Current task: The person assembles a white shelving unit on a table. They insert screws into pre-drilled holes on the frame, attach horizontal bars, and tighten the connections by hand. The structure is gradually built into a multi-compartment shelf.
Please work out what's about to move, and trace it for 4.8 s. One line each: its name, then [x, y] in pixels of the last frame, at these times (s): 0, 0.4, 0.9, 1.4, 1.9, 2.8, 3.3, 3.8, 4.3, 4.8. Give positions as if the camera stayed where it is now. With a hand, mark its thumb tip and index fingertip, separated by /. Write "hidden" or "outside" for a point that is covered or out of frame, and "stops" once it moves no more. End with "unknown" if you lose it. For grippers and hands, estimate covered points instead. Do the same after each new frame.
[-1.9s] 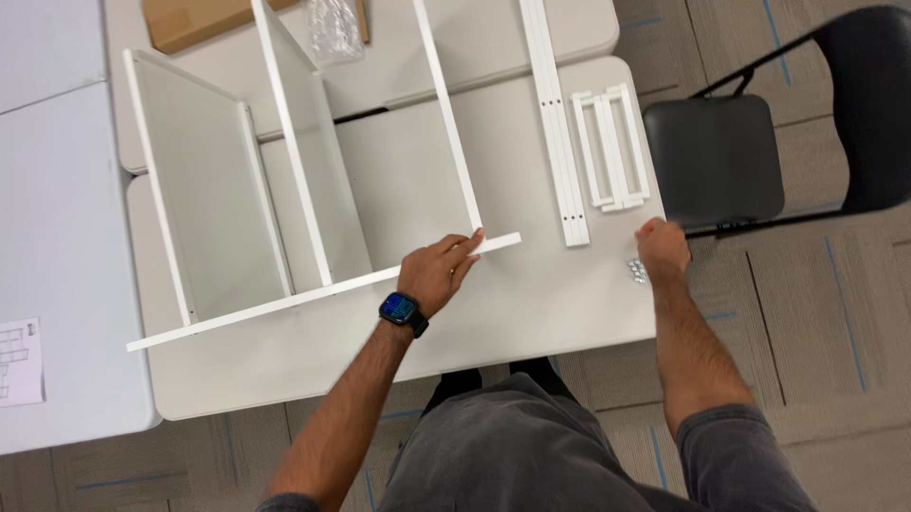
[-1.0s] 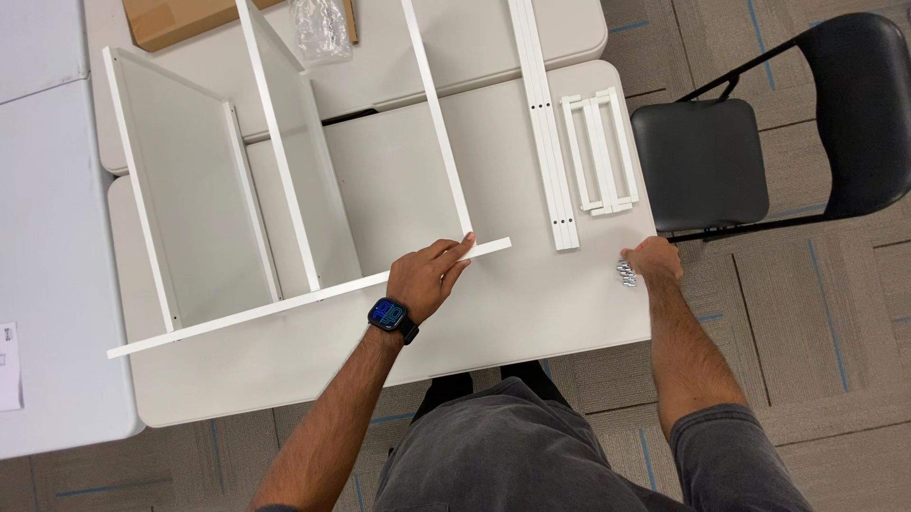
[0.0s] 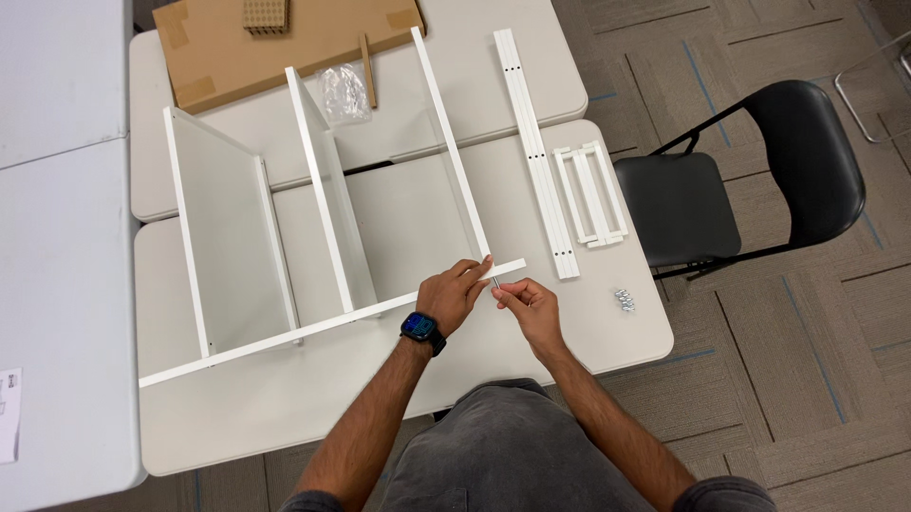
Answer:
right hand: [494, 292]/[500, 287] [490, 286]/[495, 280] [486, 288]/[492, 287] [486, 287]/[488, 284] [490, 283]/[494, 283] [486, 274]/[493, 273] [498, 270]/[491, 273] [488, 274]/[487, 276] [497, 269]/[484, 281] [505, 271]/[488, 276]

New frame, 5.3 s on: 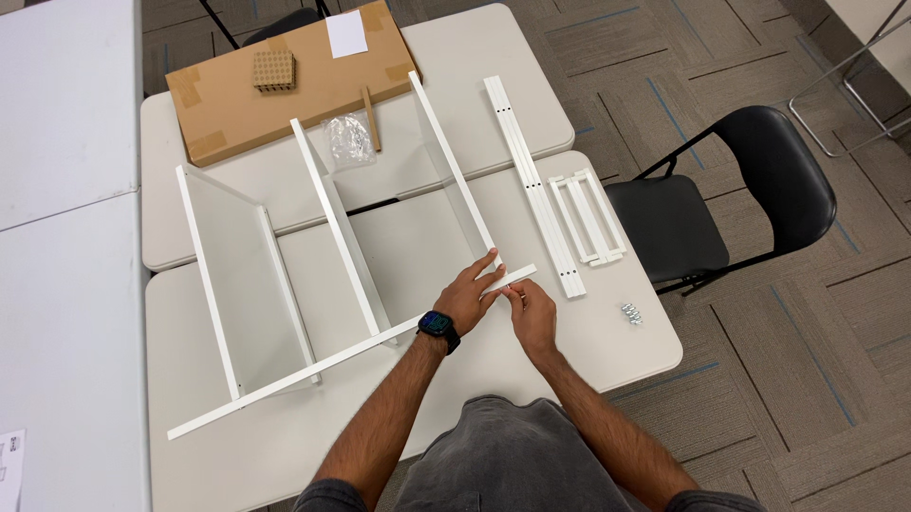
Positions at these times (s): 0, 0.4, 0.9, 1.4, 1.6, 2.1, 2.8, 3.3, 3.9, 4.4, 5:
left hand: [496, 292]/[505, 270] [495, 291]/[503, 270] [497, 291]/[505, 268] [495, 291]/[506, 268] [497, 290]/[508, 268] [499, 288]/[508, 266] [492, 291]/[505, 267] [493, 290]/[506, 261] [500, 285]/[509, 262] [494, 258]/[493, 255] [498, 263]/[499, 264]

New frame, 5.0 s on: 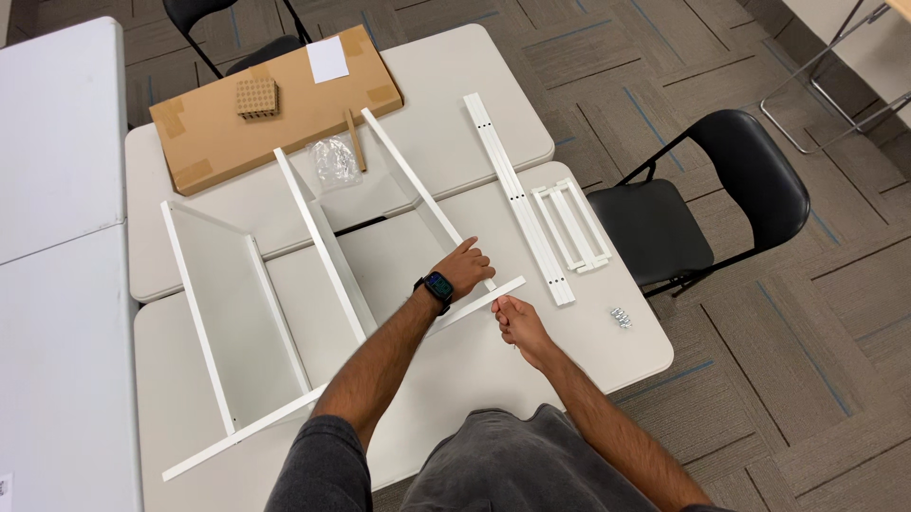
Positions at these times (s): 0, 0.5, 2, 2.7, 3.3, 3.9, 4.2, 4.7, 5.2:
metal hex key: hidden hidden [509, 330] [492, 325] [492, 319] [505, 313] [522, 307] [503, 313] [511, 320]
right hand: [502, 297]/[493, 310] [505, 297]/[494, 315] [507, 314]/[509, 316] [499, 312]/[503, 316] [503, 315]/[504, 311] [498, 313]/[499, 315] [515, 308]/[513, 306] [498, 322]/[488, 319] [499, 315]/[504, 315]

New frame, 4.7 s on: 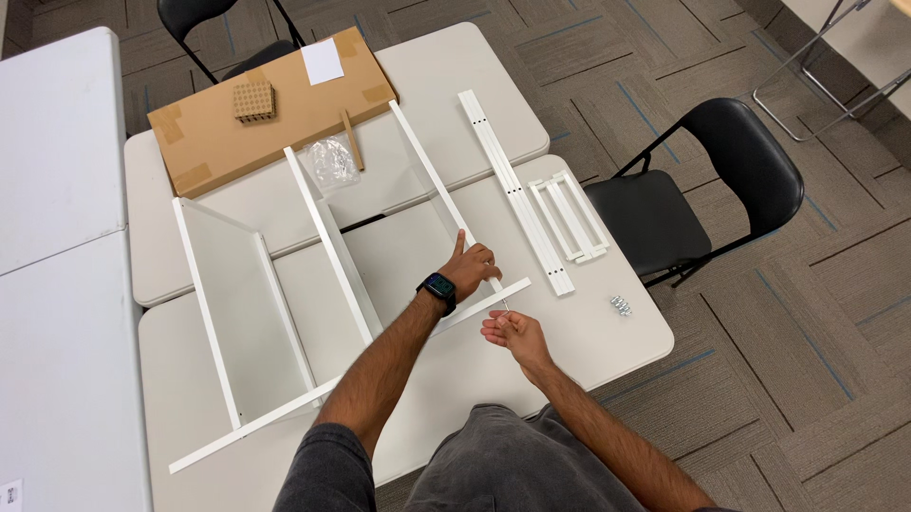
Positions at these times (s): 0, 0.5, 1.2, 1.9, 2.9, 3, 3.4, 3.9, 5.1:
metal hex key: [505, 307] [513, 314] [514, 302] [495, 314] [525, 306] [507, 307] [489, 341] [507, 308] [507, 311]
right hand: [500, 317]/[490, 313] [501, 309]/[506, 309] [528, 294]/[520, 291] [488, 316]/[480, 314] [521, 302]/[521, 298] [516, 304]/[512, 303] [492, 315]/[480, 314] [503, 304]/[506, 301] [504, 306]/[507, 303]

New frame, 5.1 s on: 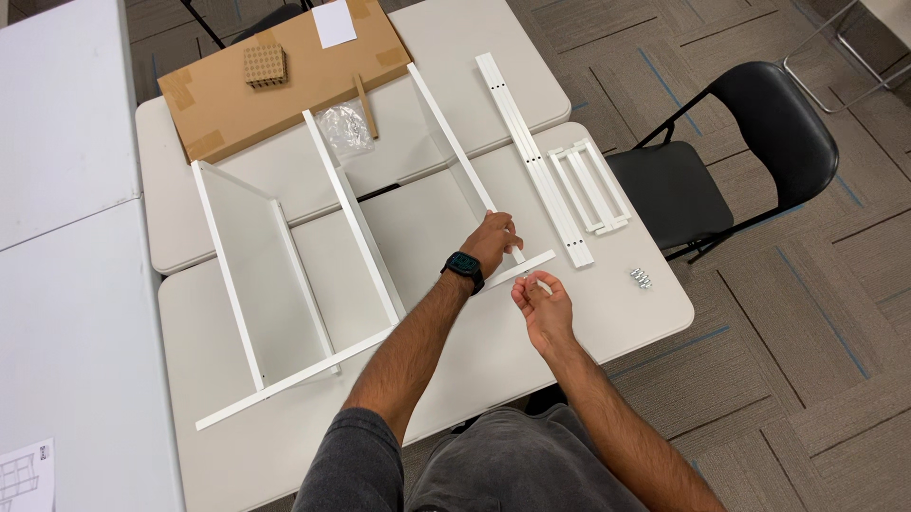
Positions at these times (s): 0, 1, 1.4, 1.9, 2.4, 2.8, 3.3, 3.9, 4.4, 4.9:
metal hex key: [535, 283] [528, 282] [515, 288] [526, 284] [539, 275] [524, 285] [513, 290] [519, 289] [516, 288] [538, 277]
right hand: [532, 277]/[535, 274] [529, 285]/[523, 282] [508, 290]/[502, 289] [537, 269]/[521, 288] [558, 262]/[543, 266] [514, 292]/[505, 289] [520, 285]/[510, 284] [512, 303]/[524, 279] [506, 295]/[519, 282] [529, 274]/[527, 278]

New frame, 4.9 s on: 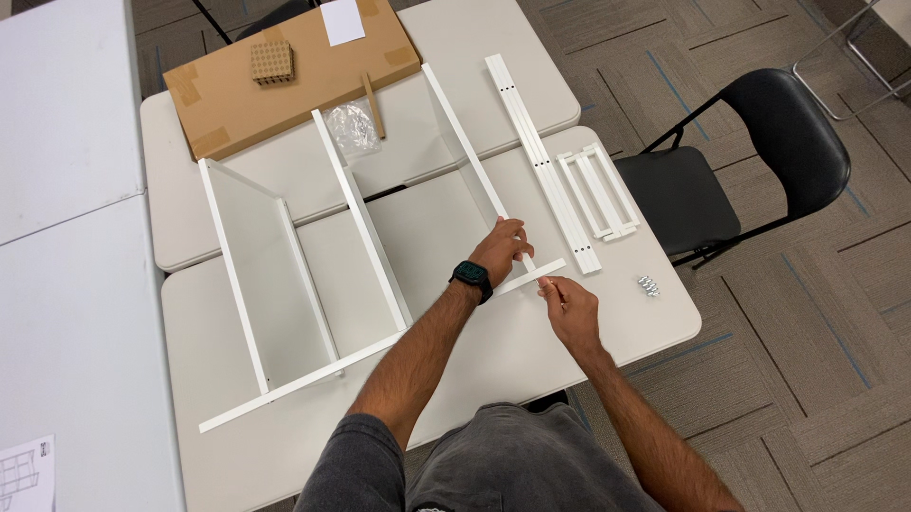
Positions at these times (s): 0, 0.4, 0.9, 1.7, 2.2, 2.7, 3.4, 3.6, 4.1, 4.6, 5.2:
metal hex key: [549, 284] [543, 291] [542, 289] [530, 293] [532, 306] hidden hidden hidden hidden hidden hidden
left hand: [526, 253]/[531, 259] [523, 252]/[530, 258] [535, 249]/[495, 221] [527, 259]/[493, 231] [528, 257]/[493, 229] [483, 294]/[483, 272] [448, 350]/[449, 339] [460, 350]/[457, 341] [455, 371]/[448, 363] [470, 397]/[461, 388] [420, 337]/[397, 340]
right hand: [540, 281]/[538, 285] [560, 271]/[541, 282] [556, 274]/[541, 286] [551, 283]/[532, 297] [543, 295]/[532, 304] [583, 301]/[578, 294] [597, 270]/[589, 269] [605, 262]/[592, 267] [576, 256]/[577, 252] [565, 268]/[576, 256] [513, 305]/[529, 298]

